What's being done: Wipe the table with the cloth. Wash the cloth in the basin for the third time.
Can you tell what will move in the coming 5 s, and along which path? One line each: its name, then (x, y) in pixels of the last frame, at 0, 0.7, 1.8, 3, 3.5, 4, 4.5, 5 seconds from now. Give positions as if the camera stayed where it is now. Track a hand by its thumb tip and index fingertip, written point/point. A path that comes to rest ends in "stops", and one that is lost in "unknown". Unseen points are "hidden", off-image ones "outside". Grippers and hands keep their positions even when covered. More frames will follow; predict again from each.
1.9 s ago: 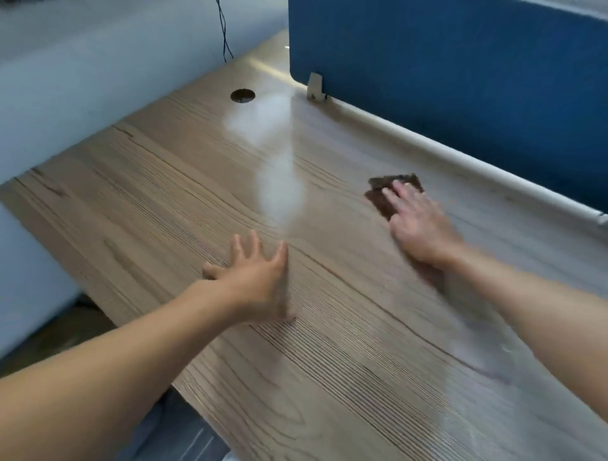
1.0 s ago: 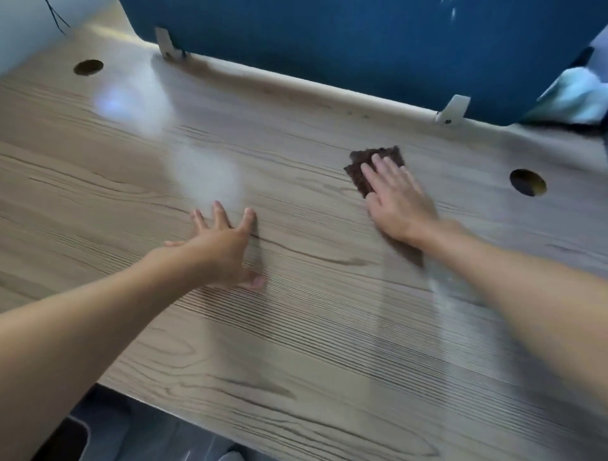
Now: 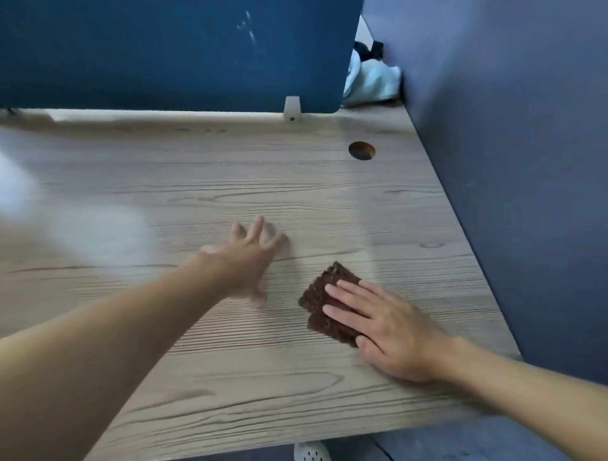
brown cloth: (331, 302) (428, 218) outside outside outside outside outside outside
left hand: (269, 307)/(283, 229) (296, 313)/(317, 233) outside outside outside outside outside outside
right hand: (358, 342)/(325, 309) (417, 238)/(429, 213) outside outside outside outside outside outside

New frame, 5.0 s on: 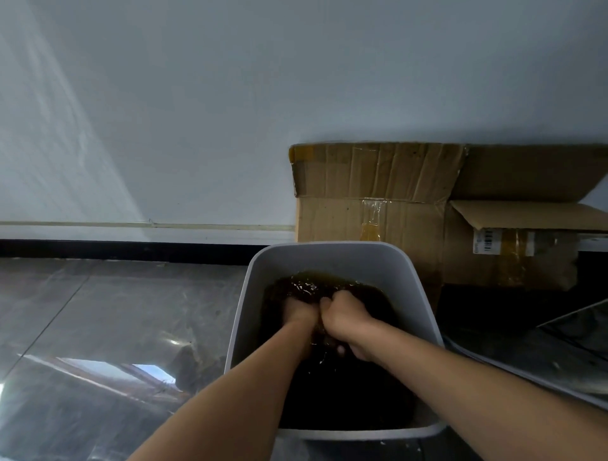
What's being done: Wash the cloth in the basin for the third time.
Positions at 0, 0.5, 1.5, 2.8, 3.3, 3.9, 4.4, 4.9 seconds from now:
brown cloth: (321, 335) (341, 316) (341, 331) (333, 299) (332, 329) (335, 321) (327, 332) (329, 316)
left hand: (322, 300)/(325, 305) (334, 333)/(340, 295) (344, 315)/(339, 317) (314, 275)/(338, 304) (323, 314)/(316, 316) (327, 304)/(321, 306) (315, 305)/(319, 311) (309, 280)/(318, 288)
right hand: (330, 300)/(325, 316) (334, 295)/(336, 300) (349, 308)/(352, 309) (332, 270)/(329, 277) (336, 326)/(338, 324) (342, 303)/(345, 299) (327, 299)/(326, 315) (334, 303)/(327, 305)

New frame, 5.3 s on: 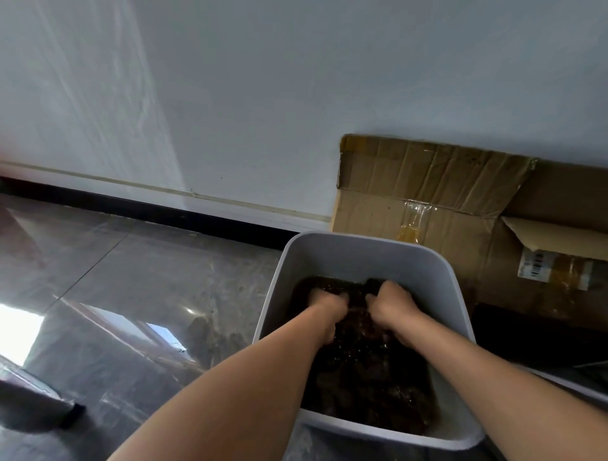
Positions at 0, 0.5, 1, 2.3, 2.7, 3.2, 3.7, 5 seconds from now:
brown cloth: (358, 314) (349, 328) (360, 314) (358, 317) (359, 327) (373, 324) (371, 295) (372, 296)
left hand: (351, 296)/(345, 302) (345, 292)/(355, 305) (331, 264)/(338, 280) (352, 313)/(345, 312) (376, 308)/(381, 324) (359, 344)/(357, 314) (377, 285)/(382, 295) (357, 315)/(358, 325)
right hand: (369, 296)/(377, 295) (347, 286)/(345, 301) (351, 295)/(351, 302) (362, 325)/(373, 305) (381, 296)/(377, 308) (379, 322)/(375, 325) (385, 280)/(380, 281) (375, 313)/(378, 301)

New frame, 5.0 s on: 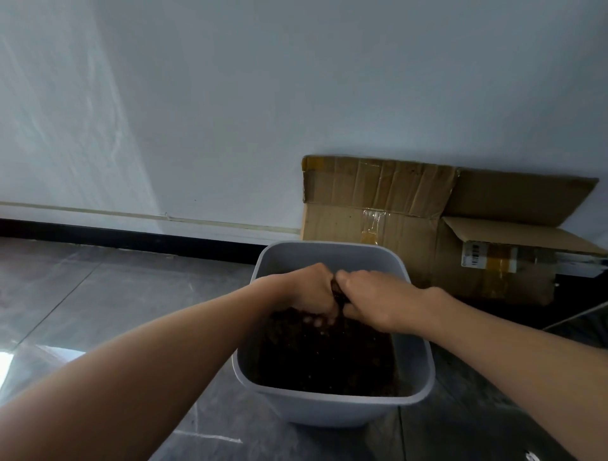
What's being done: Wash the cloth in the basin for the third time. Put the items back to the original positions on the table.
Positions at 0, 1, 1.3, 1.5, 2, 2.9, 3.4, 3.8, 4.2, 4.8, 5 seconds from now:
brown cloth: (338, 293) (336, 300) (335, 288) (338, 300) (338, 293) outside hidden hidden hidden hidden hidden
left hand: (326, 311)/(328, 318) (321, 306)/(322, 316) (329, 280)/(328, 277) (337, 276)/(333, 267) (331, 296)/(326, 298) outside unknown
right hand: (342, 307)/(343, 296) (337, 299)/(338, 283) (326, 299)/(324, 295) (317, 305)/(309, 316) (337, 289)/(342, 285) outside unknown

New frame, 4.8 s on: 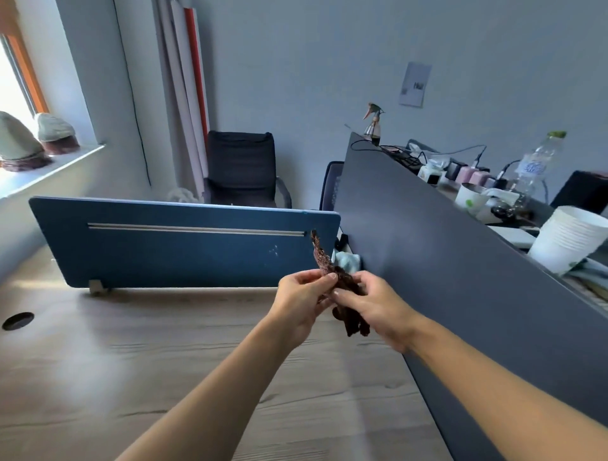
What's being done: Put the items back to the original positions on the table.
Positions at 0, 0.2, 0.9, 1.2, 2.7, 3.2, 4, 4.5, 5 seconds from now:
brown cloth: (344, 290) (341, 294) (333, 283) (335, 318) (308, 348) (296, 399) (307, 416) (301, 414) (335, 435)
left hand: (333, 280)/(335, 280) (328, 280)/(334, 278) (305, 290)/(321, 284) (334, 284)/(329, 295) (260, 313)/(268, 326) (280, 451)/(278, 436) (277, 404)/(283, 398) (290, 445)/(302, 416) (319, 439)/(322, 428)
right hand: (331, 287)/(336, 288) (348, 277)/(341, 292) (366, 279)/(353, 285) (334, 298)/(328, 300) (343, 322)/(337, 334) outside/(325, 451) (336, 414)/(341, 428) (329, 454)/(318, 427) (348, 448)/(344, 432)

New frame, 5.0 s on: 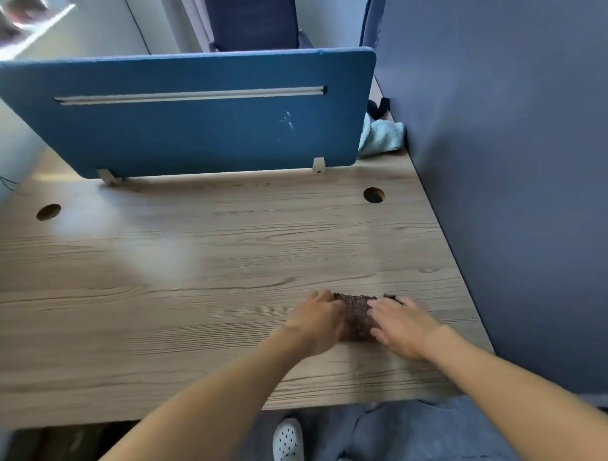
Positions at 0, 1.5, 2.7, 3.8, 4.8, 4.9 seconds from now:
red-capped plastic bottle: hidden hidden outside (19, 208) outside outside
blue-labeled water bottle: hidden outside outside (81, 201) hidden hidden

